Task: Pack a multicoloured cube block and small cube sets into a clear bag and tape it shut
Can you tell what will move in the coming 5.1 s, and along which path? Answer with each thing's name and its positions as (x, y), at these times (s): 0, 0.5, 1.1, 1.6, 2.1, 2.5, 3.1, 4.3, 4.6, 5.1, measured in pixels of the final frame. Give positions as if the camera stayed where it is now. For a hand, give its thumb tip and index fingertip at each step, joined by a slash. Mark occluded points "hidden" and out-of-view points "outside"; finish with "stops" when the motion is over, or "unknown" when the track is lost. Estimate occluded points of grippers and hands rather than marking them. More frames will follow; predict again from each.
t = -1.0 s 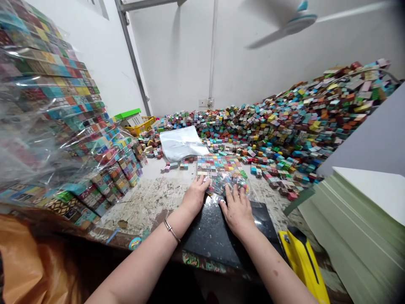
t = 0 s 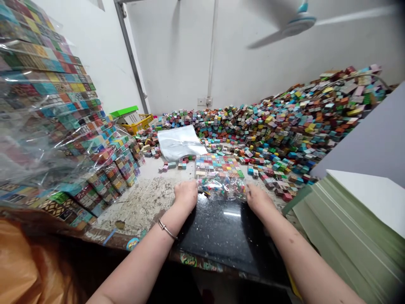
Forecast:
left hand: (199, 182)/(196, 187) (195, 192)/(192, 184) (191, 197)/(195, 192) (192, 198)/(194, 187) (192, 199)/(195, 189) (191, 200)/(195, 190) (202, 199)/(212, 183) (219, 202)/(228, 194) (219, 201)/(227, 193) (218, 203)/(222, 193)
right hand: (246, 190)/(245, 188) (246, 197)/(250, 188) (205, 198)/(198, 193) (210, 202)/(205, 186) (204, 208)/(197, 195) (212, 206)/(206, 195) (229, 201)/(229, 190) (234, 204)/(230, 202) (232, 204)/(228, 199) (232, 195)/(230, 198)

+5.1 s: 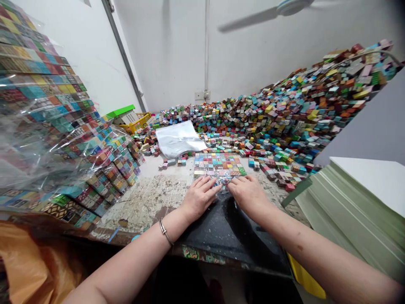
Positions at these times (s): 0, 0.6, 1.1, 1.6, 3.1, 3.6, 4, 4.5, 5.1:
clear bag holding a multicoloured cube block and small pieces: (219, 171) (224, 188) (225, 195) (219, 188) (173, 221) (173, 221) (175, 220) (169, 224) (172, 225)
left hand: (218, 198)/(222, 187) (222, 218)/(228, 212) (220, 227)/(226, 221) (192, 180)/(199, 188) (176, 265)/(179, 260) (188, 270)/(193, 280) (190, 273)/(197, 294) (192, 275)/(197, 290) outside
right hand: (232, 189)/(231, 192) (244, 215)/(244, 220) (236, 229)/(231, 213) (236, 206)/(227, 208) (211, 233)/(199, 229) (219, 264)/(209, 251) (207, 234)/(207, 215) (205, 233)/(205, 208) (206, 246)/(201, 225)

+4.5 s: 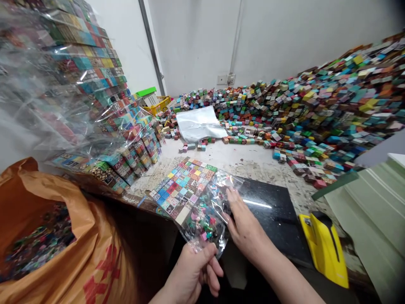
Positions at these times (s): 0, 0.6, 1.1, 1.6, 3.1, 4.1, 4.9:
clear bag holding a multicoloured cube block and small pieces: (193, 199) (195, 201) (192, 202) (195, 201) (196, 190) (150, 154) (230, 193)
left hand: (215, 242)/(218, 255) (212, 282)/outside (226, 203)/(229, 177) (226, 206)/(231, 187) (202, 220)/(211, 205) (87, 127)/(113, 117) (195, 146)/(212, 138)
right hand: (226, 212)/(227, 191) (226, 223)/(222, 205) (228, 204)/(226, 188) (247, 208)/(239, 202) (247, 221)/(242, 219) (168, 117)/(176, 126) (243, 175)/(233, 156)

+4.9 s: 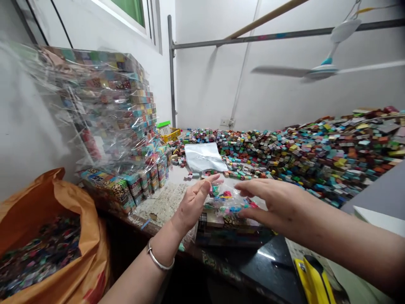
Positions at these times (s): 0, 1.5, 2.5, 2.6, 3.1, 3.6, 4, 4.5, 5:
clear bag holding a multicoloured cube block and small pieces: (233, 220) (225, 219) (230, 220) (233, 220) (237, 219) (237, 220) (241, 220) stops
left hand: (210, 182)/(220, 176) (201, 186)/(215, 179) (197, 187)/(213, 184) (196, 187)/(213, 183) (196, 188)/(212, 185) (228, 190)/(220, 166) (238, 188)/(233, 190) (233, 183)/(229, 175) (238, 187)/(233, 188)
right hand: (242, 207)/(235, 192) (215, 208)/(211, 208) (239, 217)/(241, 219) (245, 210)/(243, 210) (251, 198)/(254, 200) (251, 189)/(251, 194) (250, 191)/(247, 194) stops

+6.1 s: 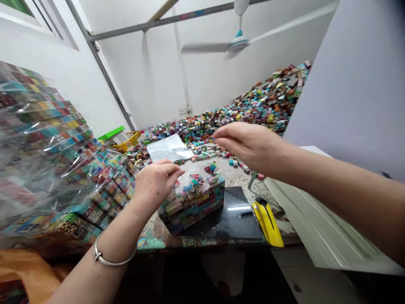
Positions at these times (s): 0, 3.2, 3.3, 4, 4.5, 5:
clear bag holding a multicoloured cube block and small pieces: (193, 198) (201, 210) (198, 213) (193, 218) stops
yellow and black stapler: (268, 223) (224, 176) (228, 178) (221, 186) (215, 177) (202, 174)
left hand: (183, 171)/(181, 175) (199, 181)/(198, 183) (198, 182)/(198, 184) (197, 183)/(193, 186) (197, 182)/(193, 186) (193, 179)/(194, 184)
right hand: (217, 144)/(212, 146) (215, 190)/(206, 168) (227, 193)/(211, 175) (226, 193)/(208, 183) (205, 194)/(201, 171) (183, 170)/(193, 150)

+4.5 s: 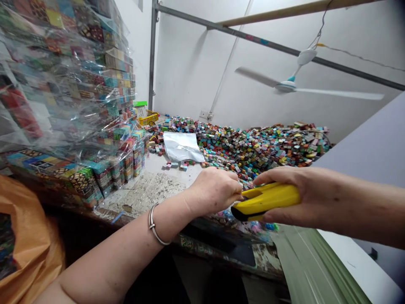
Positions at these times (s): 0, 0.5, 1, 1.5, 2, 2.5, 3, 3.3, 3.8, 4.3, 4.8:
clear bag holding a multicoloured cube block and small pieces: (228, 228) (230, 228) (230, 224) (233, 221) (229, 219) stops
yellow and black stapler: (266, 200) (261, 193) (257, 189) (250, 180) (245, 178) (246, 183) (245, 178) (243, 176) (245, 177) (238, 176) (241, 179)
left hand: (244, 196)/(233, 197) (240, 192)/(235, 196) (234, 188)/(233, 192) (246, 177)/(232, 186) (252, 205)/(232, 188) (233, 194)/(230, 197) (247, 196)/(233, 184) (250, 200)/(234, 189) (248, 199)/(228, 190) (246, 198)/(223, 188) (236, 200)/(229, 184)
right hand: (262, 213)/(253, 189) (256, 185)/(258, 169) (257, 162)/(255, 163) (249, 154)/(246, 159) (243, 156)/(242, 160) (246, 158)/(244, 161) (245, 156)/(242, 158) (240, 154)/(240, 158) (238, 153)/(237, 158) (231, 156)/(234, 160) (238, 158)/(237, 157)

